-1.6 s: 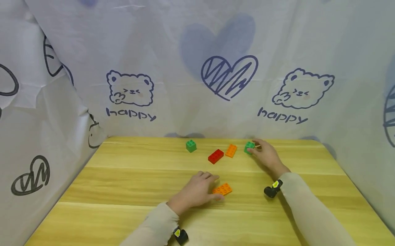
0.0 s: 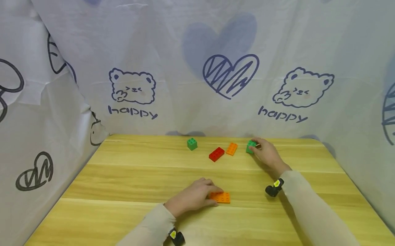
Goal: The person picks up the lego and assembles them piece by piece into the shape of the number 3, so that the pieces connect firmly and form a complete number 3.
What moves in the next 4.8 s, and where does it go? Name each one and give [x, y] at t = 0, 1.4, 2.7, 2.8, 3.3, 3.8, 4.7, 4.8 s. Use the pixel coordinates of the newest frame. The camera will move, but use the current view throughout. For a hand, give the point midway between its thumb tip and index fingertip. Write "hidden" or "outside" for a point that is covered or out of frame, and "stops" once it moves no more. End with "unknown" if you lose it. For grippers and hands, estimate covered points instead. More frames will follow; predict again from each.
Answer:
green square lego brick: [251, 148] [248, 154] [232, 181] [231, 181] [228, 188] [226, 191] stops
right hand: [247, 142] [243, 149] [226, 174] [225, 175] [222, 183] [222, 186] [222, 189] [222, 190]

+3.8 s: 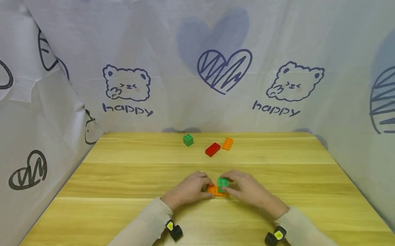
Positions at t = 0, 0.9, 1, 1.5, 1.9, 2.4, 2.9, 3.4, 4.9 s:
left hand: [211, 188] [212, 189] [212, 188] [211, 188] [211, 189] [211, 189] [210, 171] [210, 156] [213, 148]

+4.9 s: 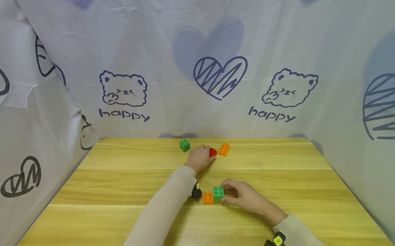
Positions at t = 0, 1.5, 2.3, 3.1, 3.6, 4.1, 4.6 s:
red rectangular lego brick: [212, 152] [208, 151] [208, 162] [210, 181] [212, 184] [214, 187] [215, 189]
left hand: [210, 152] [207, 149] [209, 159] [212, 177] [214, 181] [216, 183] [216, 185]

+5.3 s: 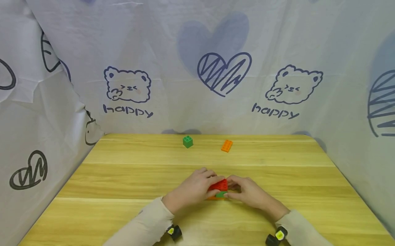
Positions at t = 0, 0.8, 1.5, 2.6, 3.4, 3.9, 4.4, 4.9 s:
left hand: [220, 182] [219, 183] [218, 183] [216, 177] [201, 149] [196, 141] [190, 139] [188, 138]

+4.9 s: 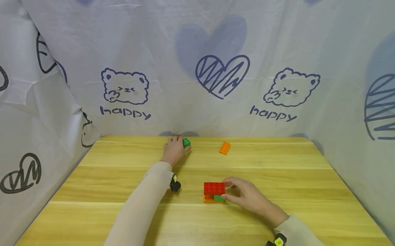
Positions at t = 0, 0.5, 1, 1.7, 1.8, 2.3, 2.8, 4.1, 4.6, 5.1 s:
green square lego brick: [186, 143] [186, 143] [187, 143] [187, 143] [187, 143] [192, 144] [200, 149] [218, 176] [219, 180] [219, 181]
left hand: [186, 140] [186, 140] [186, 140] [187, 141] [188, 141] [193, 143] [200, 148] [218, 173] [220, 177] [220, 178]

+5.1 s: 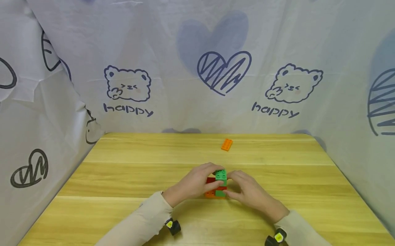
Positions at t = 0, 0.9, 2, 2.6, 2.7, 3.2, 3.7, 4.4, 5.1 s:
right hand: [221, 183] [220, 183] [220, 183] [221, 182] [221, 182] [226, 175] [227, 162] [226, 152] [223, 143]

